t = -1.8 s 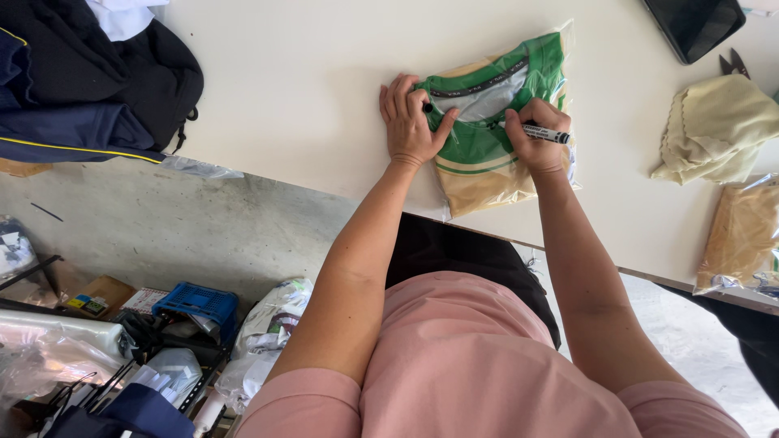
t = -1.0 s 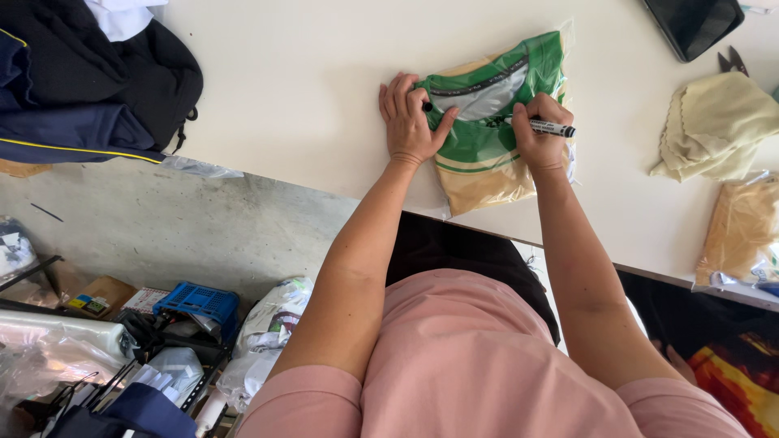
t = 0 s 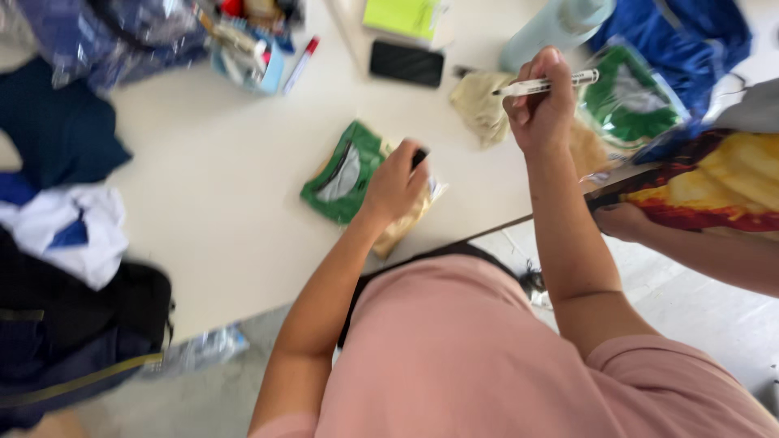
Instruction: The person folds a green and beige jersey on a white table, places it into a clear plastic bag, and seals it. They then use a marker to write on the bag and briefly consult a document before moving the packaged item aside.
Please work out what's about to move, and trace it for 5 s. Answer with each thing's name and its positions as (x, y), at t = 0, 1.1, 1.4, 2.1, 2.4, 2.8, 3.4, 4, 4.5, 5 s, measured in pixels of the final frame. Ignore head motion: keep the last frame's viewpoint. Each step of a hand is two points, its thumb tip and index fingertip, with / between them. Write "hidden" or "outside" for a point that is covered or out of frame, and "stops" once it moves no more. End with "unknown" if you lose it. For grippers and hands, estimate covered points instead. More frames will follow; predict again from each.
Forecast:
black and white marker: (545, 84) (429, 212) (340, 212) (281, 219) (291, 205) (294, 207) (292, 200) stops
cream file folder: hidden (680, 85) (680, 85) (680, 85) (680, 85) (664, 84) (656, 97) (679, 86) (665, 75) (665, 75)
left hand: (425, 163)/(421, 152) (413, 230)/(409, 224) (343, 230)/(326, 229) (324, 216)/(303, 219) (329, 208)/(309, 211) (330, 208)/(309, 211) (326, 202)/(307, 209) stops
right hand: (553, 55)/(541, 73) (409, 228)/(414, 217) (436, 202)/(443, 183) (429, 165)/(437, 153) (642, 69)/(641, 63) (684, 69)/(691, 57) (700, 86)/(716, 68) (676, 95)/(684, 93) (668, 109)/(704, 110) (634, 125)/(657, 137)

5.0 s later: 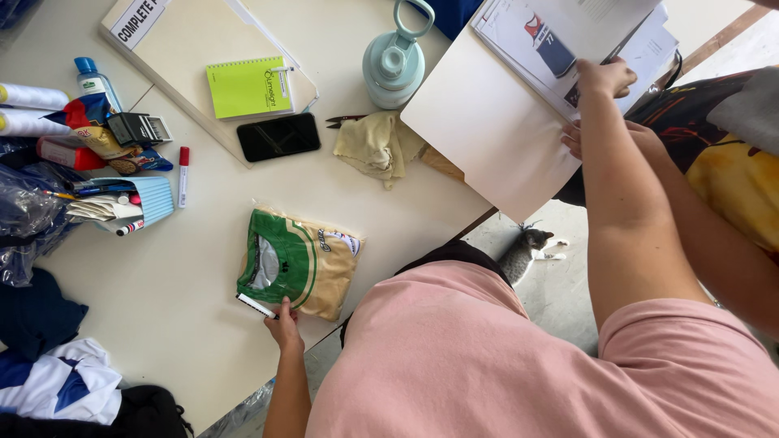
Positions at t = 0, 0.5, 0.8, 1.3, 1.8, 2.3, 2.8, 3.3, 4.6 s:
blue jersey design sheet: (560, 43) (560, 34) (526, 32) (498, 38) (503, 32) (487, 39) (488, 47) (487, 57) (505, 53)
right hand: (580, 63)/(617, 61) (518, 85)/(579, 56) (499, 91)/(522, 62) (517, 75)/(560, 52) (525, 44)/outside (526, 84)/(525, 86) (551, 101)/(560, 104) (552, 98)/(549, 92) (516, 97)/(512, 91)

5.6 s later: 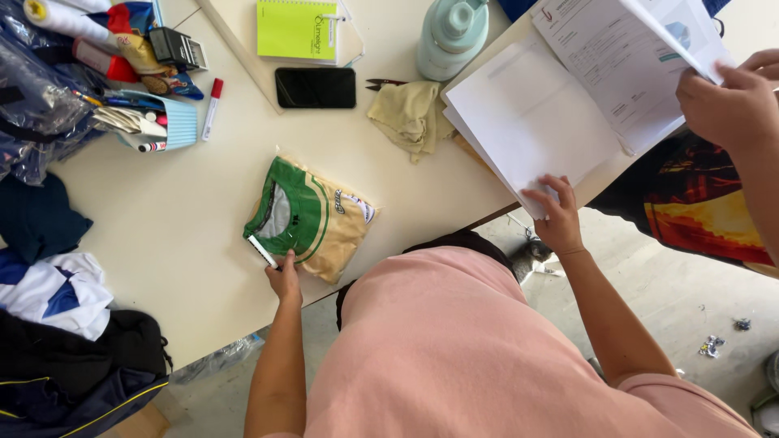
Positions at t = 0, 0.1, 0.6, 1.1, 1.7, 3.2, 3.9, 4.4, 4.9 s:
paper-clipped order forms: hidden hidden hidden hidden (632, 49) (609, 60) stops
right hand: (535, 207)/(525, 191) (533, 214)/(522, 193) (519, 216)/(524, 164) (549, 68)/(571, 38) (573, 45)/(573, 43) (445, 222)/(451, 219) (445, 218)/(449, 215) (486, 155)/(487, 149) (536, 94)/(561, 63)

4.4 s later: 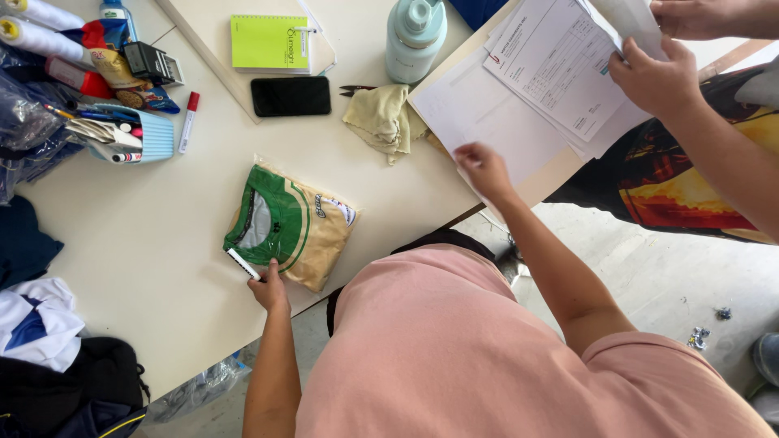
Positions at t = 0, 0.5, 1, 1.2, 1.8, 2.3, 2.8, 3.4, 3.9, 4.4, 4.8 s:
paper-clipped order forms: (560, 67) (560, 67) (551, 50) (562, 40) (576, 40) (569, 60) (581, 18) (493, 131) (485, 132) (500, 119) (562, 34)
right hand: (458, 157)/(459, 151) (500, 98)/(520, 69) (551, 55)/(549, 55) (576, 43)/(571, 49) (602, 36)/(592, 23) (507, 93)/(523, 66) (595, 21)/(591, 20) (448, 138)/(452, 138) (432, 168)/(439, 138) (474, 143)/(469, 124) (567, 71)/(564, 41)

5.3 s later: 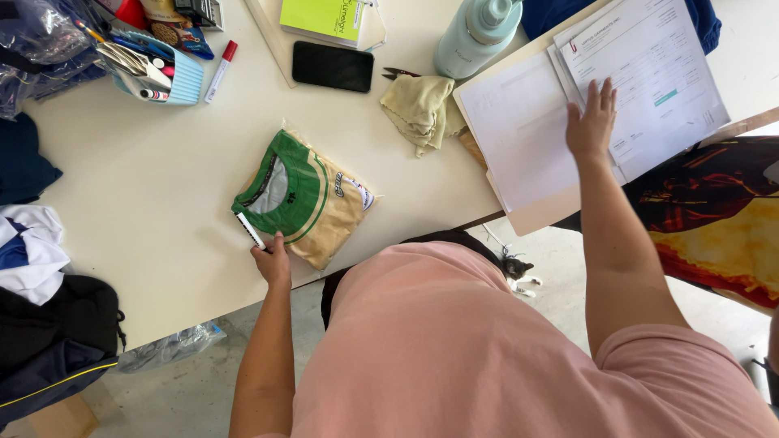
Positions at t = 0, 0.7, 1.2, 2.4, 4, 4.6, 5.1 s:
bagged green and beige jersey: (302, 198) (302, 198) (302, 198) (302, 198) outside hidden hidden
black and white marker: (252, 231) (255, 227) (255, 230) (259, 226) (270, 179) (271, 176) (272, 172)
blue jersey design sheet: (517, 131) (529, 132) (576, 103) (620, 62) stops
paper-clipped order forms: (643, 83) (655, 115) hidden hidden hidden hidden hidden
left hand: (280, 232)/(270, 244) (282, 229)/(272, 241) (282, 232)/(271, 244) (286, 229)/(275, 242) (281, 199)/(260, 192) (283, 196)/(261, 188) (285, 196)/(267, 190)
right hand: (572, 104)/(594, 81) (494, 190)/(510, 159) (662, 111)/(660, 102) (510, 214)/(497, 217) outside outside (483, 175)/(478, 174)

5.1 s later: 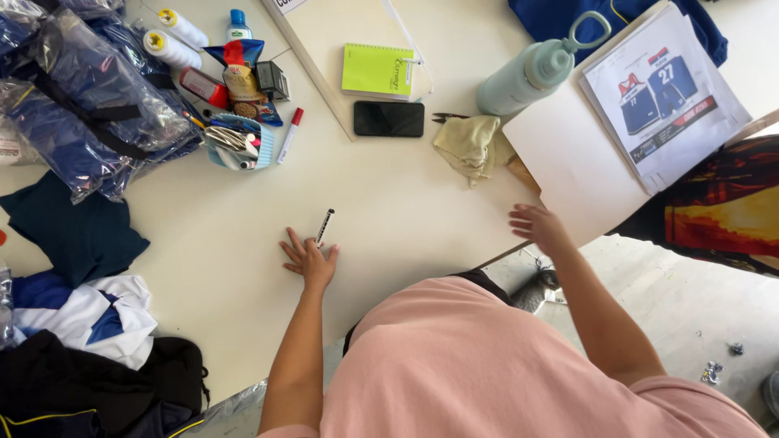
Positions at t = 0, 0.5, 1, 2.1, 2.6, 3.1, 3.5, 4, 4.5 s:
bagged green and beige jersey: (522, 173) (513, 163) (534, 146) (319, 250) (319, 250) (328, 241) (292, 280) (320, 238) (320, 238)
black and white marker: (324, 227) (315, 263) (315, 265) (257, 296) (255, 276) (248, 270) (227, 264) (233, 275) (293, 259)
cream file folder: (609, 136) (609, 136) (603, 124) (490, 229) (490, 229) (490, 229) (490, 229) hidden hidden
left hand: (338, 249)/(320, 245) (329, 278)/(314, 277) (330, 280)/(312, 278) (281, 293)/(282, 298) (290, 267)/(277, 275) (291, 268)/(274, 272) (277, 275)/(257, 280) (266, 290)/(245, 296) (310, 284)/(289, 283)
right hand: (525, 207)/(518, 207) (530, 175)/(526, 170) (542, 153)/(540, 150) (415, 265)/(414, 260) (395, 214)/(394, 192) (366, 90)/(361, 53) (322, 302)/(313, 243) (401, 172)/(397, 165) (376, 243)/(367, 228)

